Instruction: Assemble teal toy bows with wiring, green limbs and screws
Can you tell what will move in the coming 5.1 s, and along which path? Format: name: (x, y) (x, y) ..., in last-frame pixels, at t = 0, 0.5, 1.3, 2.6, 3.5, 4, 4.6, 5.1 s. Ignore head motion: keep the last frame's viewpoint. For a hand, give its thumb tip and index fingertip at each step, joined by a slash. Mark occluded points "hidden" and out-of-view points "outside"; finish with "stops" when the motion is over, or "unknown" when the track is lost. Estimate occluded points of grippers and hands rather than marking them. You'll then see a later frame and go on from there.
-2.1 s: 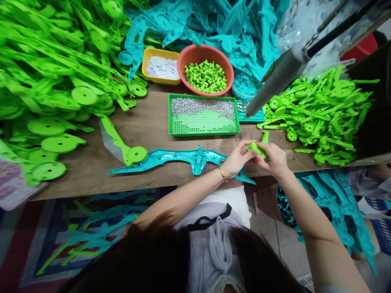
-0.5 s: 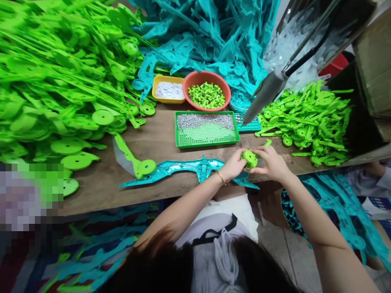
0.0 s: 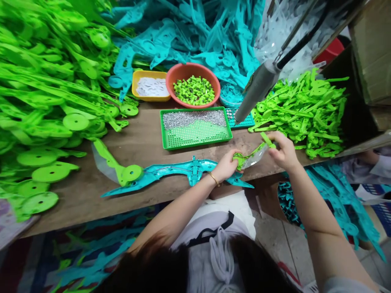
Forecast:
green bow limb with clear blade: (253, 156) (251, 153) (258, 170) (252, 154) (252, 154) (253, 154) (249, 157) (250, 157)
left hand: (238, 163)/(242, 154) (235, 160)/(237, 151) (231, 176)/(234, 173) (226, 164)/(225, 166) (226, 164)/(225, 166) (229, 164)/(229, 165) (244, 182)/(237, 165) (241, 179)/(237, 165)
right hand: (272, 148)/(266, 141) (269, 151)/(274, 145) (265, 160)/(269, 164) (239, 167)/(238, 163) (238, 165)/(237, 166) (237, 165)/(236, 165) (257, 147)/(262, 144) (279, 136)/(273, 139)

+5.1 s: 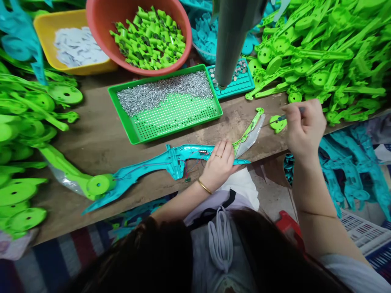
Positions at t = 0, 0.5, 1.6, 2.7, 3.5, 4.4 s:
green bow limb with clear blade: (249, 136) (248, 136) (250, 137) (250, 136) (252, 130) (253, 130)
small thin screwdriver: (292, 113) (271, 117) (259, 129) hidden hidden hidden
left hand: (239, 164)/(234, 148) (242, 165)/(234, 148) (255, 157)/(245, 137) (249, 155)/(246, 136) stops
right hand: (290, 107)/(280, 111) (270, 108)/(266, 117) (250, 131)/(248, 131) (251, 127)/(247, 127) (263, 117)/(262, 113) (261, 119)/(264, 114)

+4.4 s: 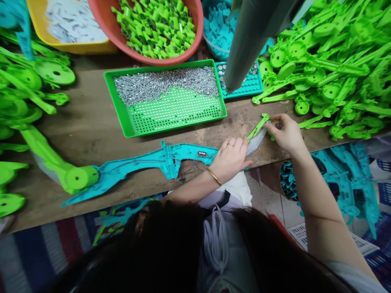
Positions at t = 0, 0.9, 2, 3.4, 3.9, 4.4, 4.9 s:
small thin screwdriver: hidden hidden hidden (264, 137) (252, 154) (252, 151) (314, 108)
right hand: (265, 125)/(269, 121) (267, 125)/(270, 122) (267, 124)/(268, 119) (252, 141)/(254, 141) (253, 161)/(250, 160) (252, 154)/(250, 155) (293, 109)/(287, 109)

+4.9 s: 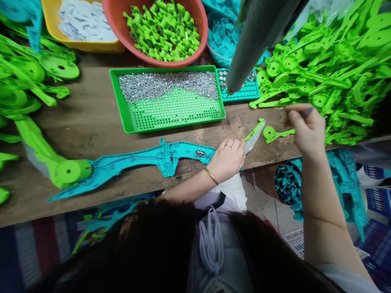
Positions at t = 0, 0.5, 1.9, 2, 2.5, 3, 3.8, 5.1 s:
green bow limb with clear blade: (253, 137) (249, 141) (252, 139) (250, 140) (246, 145) stops
small thin screwdriver: (304, 114) (257, 132) hidden hidden (268, 118) stops
left hand: (244, 156)/(243, 141) (243, 156)/(246, 140) (244, 156)/(244, 138) (243, 156)/(242, 139) (216, 166)/(222, 159) (224, 156)/(228, 150) (225, 157)/(229, 150) (222, 155)/(225, 154)
right hand: (285, 114)/(280, 114) (255, 134)/(254, 136) (264, 117)/(263, 116) (263, 116)/(260, 114) (266, 144)/(270, 129) (258, 134)/(260, 121) (263, 128)/(261, 122) (254, 155)/(258, 136)

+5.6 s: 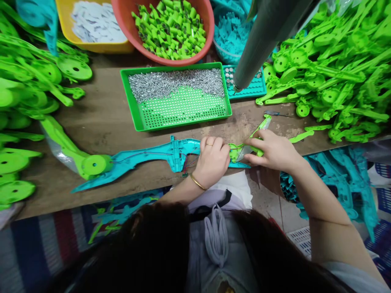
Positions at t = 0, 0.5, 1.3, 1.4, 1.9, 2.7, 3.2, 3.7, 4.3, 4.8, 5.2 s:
green bow limb with clear blade: (249, 145) (247, 145) (246, 147) (245, 147) (246, 144) (247, 142) (249, 142) (255, 140) (254, 140) (251, 142) (251, 141)
green limb cover with round end: (290, 141) (296, 136) (312, 135) (308, 136) (299, 135) (296, 134) (300, 144) (253, 134) (251, 133) (255, 134) (258, 124)
left hand: (228, 152)/(228, 152) (227, 152)/(227, 149) (220, 151)/(225, 147) (221, 151)/(225, 147) (221, 151)/(225, 147) (218, 152)/(223, 149) (218, 151)/(220, 152) (218, 152)/(218, 152) (220, 155)/(222, 152) (230, 165)/(234, 157) (228, 166)/(234, 155)
right hand: (246, 156)/(245, 143) (245, 156)/(245, 145) (242, 158)/(240, 146) (240, 160)/(239, 149) (239, 160)/(241, 149) (237, 159)/(239, 149) (256, 149)/(252, 134) (228, 158)/(223, 142) (226, 160)/(220, 141) (265, 123)/(264, 118) (265, 119)/(266, 116)

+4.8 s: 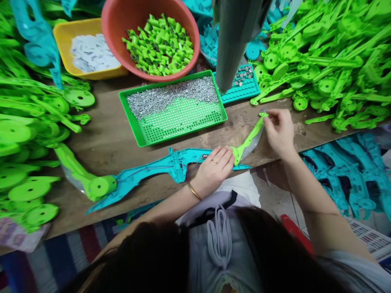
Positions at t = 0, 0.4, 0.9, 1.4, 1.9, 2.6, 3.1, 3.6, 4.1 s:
green bow limb with clear blade: (250, 143) (251, 141) (261, 138) (268, 130) (271, 130) (269, 136) (270, 130) (269, 138) (259, 142)
green limb cover with round end: (249, 139) (250, 135) (260, 133) (269, 126) (271, 126) (269, 131) (269, 126) (268, 133) (257, 137)
teal toy bow body: (177, 164) (177, 164) (177, 164) (175, 160) (175, 161) (171, 163) (176, 163) (183, 164) (184, 166)
left hand: (232, 168)/(235, 159) (231, 169)/(235, 158) (253, 161)/(245, 152) (262, 140)/(258, 143) (253, 150)/(246, 150) (243, 157)/(231, 153) (242, 155)/(230, 153) (245, 156)/(235, 155) (241, 154)/(233, 149)
right hand: (262, 122)/(261, 117) (263, 117)/(264, 114) (275, 114)/(284, 107) (262, 131)/(261, 130) (255, 136)/(257, 136) (250, 151)/(250, 140) (247, 156)/(242, 142) (275, 126)/(262, 126) (273, 103)/(269, 109)

